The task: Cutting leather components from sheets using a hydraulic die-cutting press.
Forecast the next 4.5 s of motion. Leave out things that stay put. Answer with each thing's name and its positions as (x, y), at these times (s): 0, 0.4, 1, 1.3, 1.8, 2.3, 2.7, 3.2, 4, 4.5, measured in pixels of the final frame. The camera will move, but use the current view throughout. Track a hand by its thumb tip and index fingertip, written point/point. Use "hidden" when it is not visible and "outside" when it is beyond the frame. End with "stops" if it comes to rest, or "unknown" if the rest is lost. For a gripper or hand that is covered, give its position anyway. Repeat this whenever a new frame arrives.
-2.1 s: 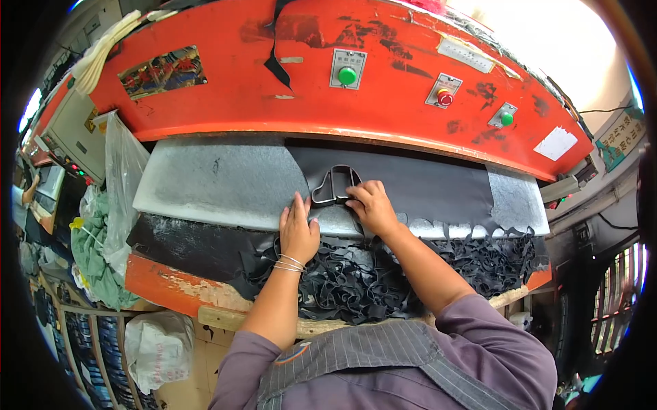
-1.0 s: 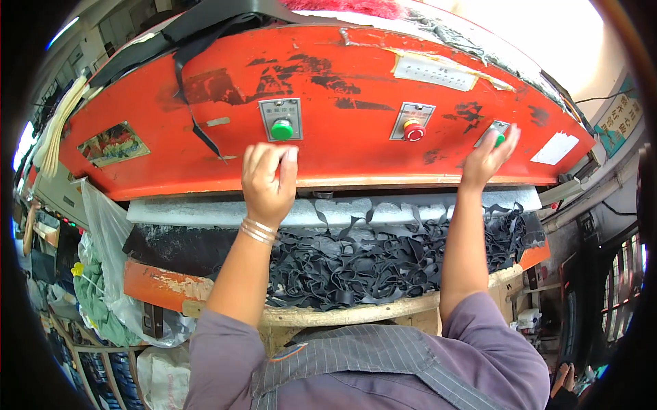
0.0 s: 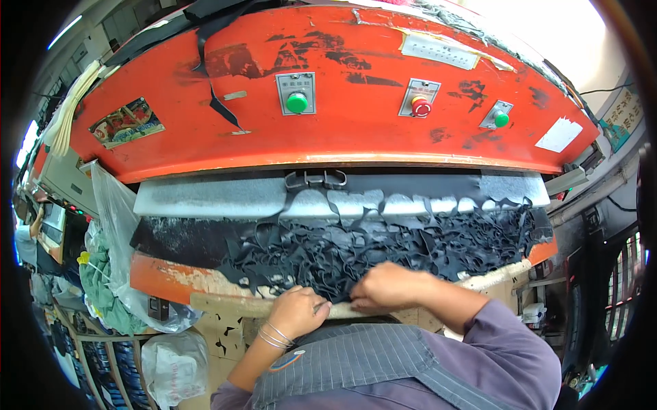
metal cutting die: (316, 179) (304, 178) (366, 168) (365, 172) (364, 182) (364, 182) (364, 182) (363, 179) (399, 176) (404, 177)
sliding press table with white cutting board: (339, 217) (348, 216) (348, 216) (348, 216) (348, 216) (348, 216) (348, 215) (354, 217) (381, 216) (381, 216)
left hand: (327, 303)/(320, 302) (307, 228)/(300, 203) (341, 190)/(326, 160) (339, 191)/(324, 162) (323, 161)/(320, 149) (320, 234)/(311, 241) (328, 297)/(325, 295) (329, 294)/(321, 296) (370, 200)/(364, 170) (374, 205)/(368, 172)
right hand: (356, 298)/(361, 290) (306, 172)/(304, 171) (378, 185)/(391, 169) (374, 196)/(383, 174) (440, 142)/(453, 127) (421, 222)/(426, 207) (363, 230)/(364, 225) (350, 174)/(347, 172) (412, 177)/(418, 167) (425, 201)/(427, 177)

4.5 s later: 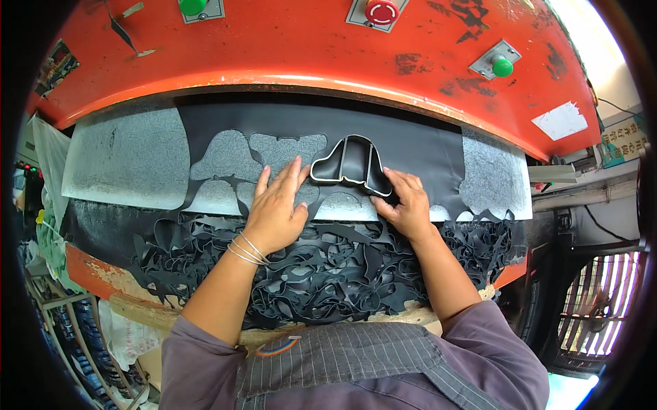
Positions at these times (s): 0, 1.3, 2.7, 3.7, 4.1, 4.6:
metal cutting die: (351, 166) hidden (392, 164) (413, 186) stops
sliding press table with white cutting board: (308, 218) (317, 225) (332, 210) (332, 210) (334, 199) (345, 198)
left hand: (300, 206)/(296, 157) (328, 339)/(318, 324) (359, 190)/(347, 142) (104, 113)/(121, 124) (344, 324)/(341, 320) (345, 322)/(338, 319)
right hand: (377, 200)/(386, 169) (332, 330)/(332, 318) (405, 188)/(423, 153) (517, 145)/(524, 147) (359, 332)/(363, 308) (367, 309)/(366, 293)

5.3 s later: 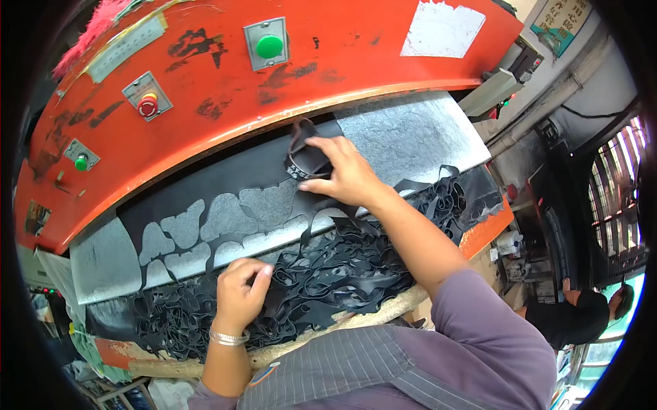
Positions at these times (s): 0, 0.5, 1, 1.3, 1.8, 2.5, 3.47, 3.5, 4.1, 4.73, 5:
metal cutting die: (307, 154) (322, 184) (327, 179) (320, 175) (294, 260) (289, 261) (327, 177) (326, 176) (326, 175) stops
stack of cut black leather pieces: hidden hidden hidden hidden (293, 269) (261, 286) (291, 223) (291, 222) (287, 221) (286, 216) (286, 213)
left hand: (269, 270)/(268, 270) (307, 219)/(285, 181) (301, 218)/(288, 179) (289, 215)/(278, 187) (263, 249)/(288, 232) (243, 258)/(256, 259) (296, 231)/(290, 220) (295, 230)/(289, 220) (290, 230)/(285, 216) (291, 219)/(290, 207) (293, 217)/(291, 206)
right hand: (307, 191)/(311, 149) (344, 210)/(342, 178) (353, 214)/(355, 180) (324, 207)/(325, 173) (323, 290)/(298, 261) (321, 289)/(310, 267) (356, 213)/(353, 179) (356, 213)/(353, 178) (355, 207)/(352, 174) (358, 201)/(354, 166) (360, 201)/(355, 167)

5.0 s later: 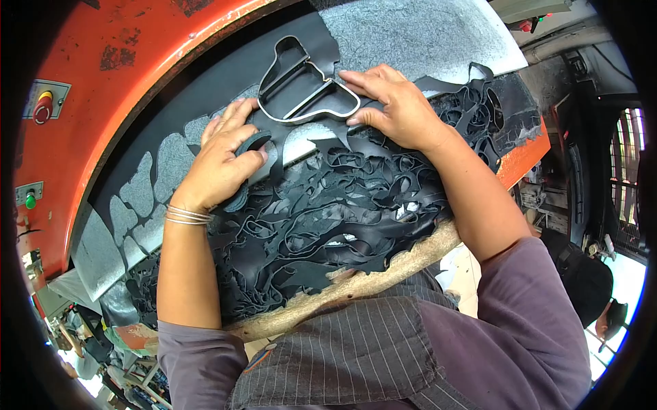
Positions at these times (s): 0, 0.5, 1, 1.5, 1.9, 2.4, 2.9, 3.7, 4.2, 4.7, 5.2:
metal cutting die: (304, 85) (317, 109) (317, 109) (308, 101) (301, 95) (292, 88) (297, 259) (271, 274) (275, 273) (279, 273) (282, 272)
sliding press table with white cutting board: (282, 167) (268, 187) (211, 277) (256, 217) (271, 187) (208, 247) stops
stack of cut black leather pieces: (251, 154) (241, 185) (101, 291) (236, 319) (248, 315) (230, 317) (286, 287) outside (353, 404) (408, 375) hidden
left hand: (260, 158)/(258, 141) (238, 148)/(235, 133) (79, 291)/(84, 285) (242, 320)/(234, 315) (268, 315)/(259, 307) (236, 306)/(242, 302) (253, 249)/(279, 230) outside outside (403, 383)/(398, 376) (231, 387)/(236, 383)
right hand: (355, 121)/(342, 73) (356, 132)/(353, 71) (254, 153)/(284, 64) (313, 300)/(315, 279) (316, 287)/(313, 281) (265, 124)/(311, 72) (321, 303)/(300, 248) (299, 294)/(273, 272) (284, 217)/(271, 188) (304, 236)/(289, 210) (291, 189)/(287, 142)

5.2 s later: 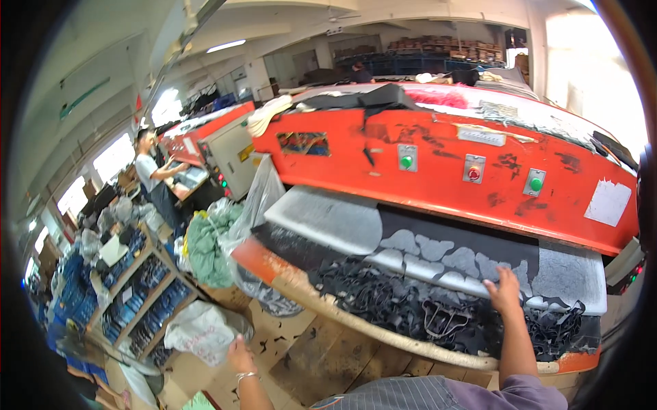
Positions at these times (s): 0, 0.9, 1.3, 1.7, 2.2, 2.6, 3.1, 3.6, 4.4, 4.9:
metal cutting die: (445, 320) (445, 320) (445, 320) (445, 320) (445, 320) (429, 322) (412, 285) (397, 235) stops
black leather sheet: (457, 238) (454, 245) (454, 244) (449, 251) (444, 240) (438, 234) stops
left hand: (238, 337)/(244, 342) (378, 257)/(373, 253) (376, 259)/(371, 257) (365, 269)/(362, 268) (360, 260)/(355, 258) (366, 249)/(363, 244) (372, 253)/(374, 240) (377, 253)/(368, 231) (375, 261)/(368, 239) (374, 262)/(366, 238)
right hand: (485, 287)/(498, 269) (524, 286)/(526, 282) (529, 290)/(530, 284) (528, 313)/(531, 298) (520, 314)/(526, 300) (433, 311)/(421, 306) (415, 264)/(414, 255) (404, 225)/(407, 229) (387, 257)/(398, 235) (386, 256)/(397, 234)

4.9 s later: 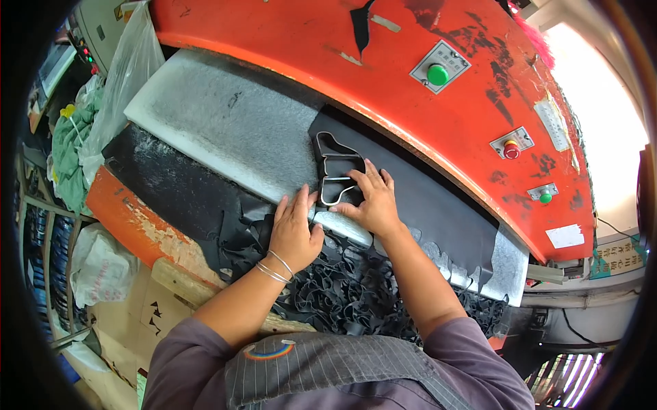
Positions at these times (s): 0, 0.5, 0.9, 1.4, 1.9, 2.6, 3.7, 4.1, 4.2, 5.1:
metal cutting die: (339, 171) hidden hidden hidden (337, 162) (394, 166) (385, 172) (386, 171) (388, 169) (411, 218)
sliding press table with white cutting board: (323, 228) (323, 228) (323, 228) (348, 222) (346, 233) stops
left hand: (317, 227)/(305, 185) (383, 191)/(381, 182) (403, 235)/(383, 234) (301, 316)/(290, 313) (314, 250)/(310, 235) (336, 213)/(338, 189) unknown
right hand: (333, 213)/(352, 174) (542, 227)/(551, 228) (531, 254)/(544, 253) (321, 333)/(333, 323) (317, 195)/(350, 172) (389, 151)/(409, 156) (370, 203)/(394, 185) (373, 203)/(393, 185) (374, 201)/(394, 183) (560, 224)/(567, 235)

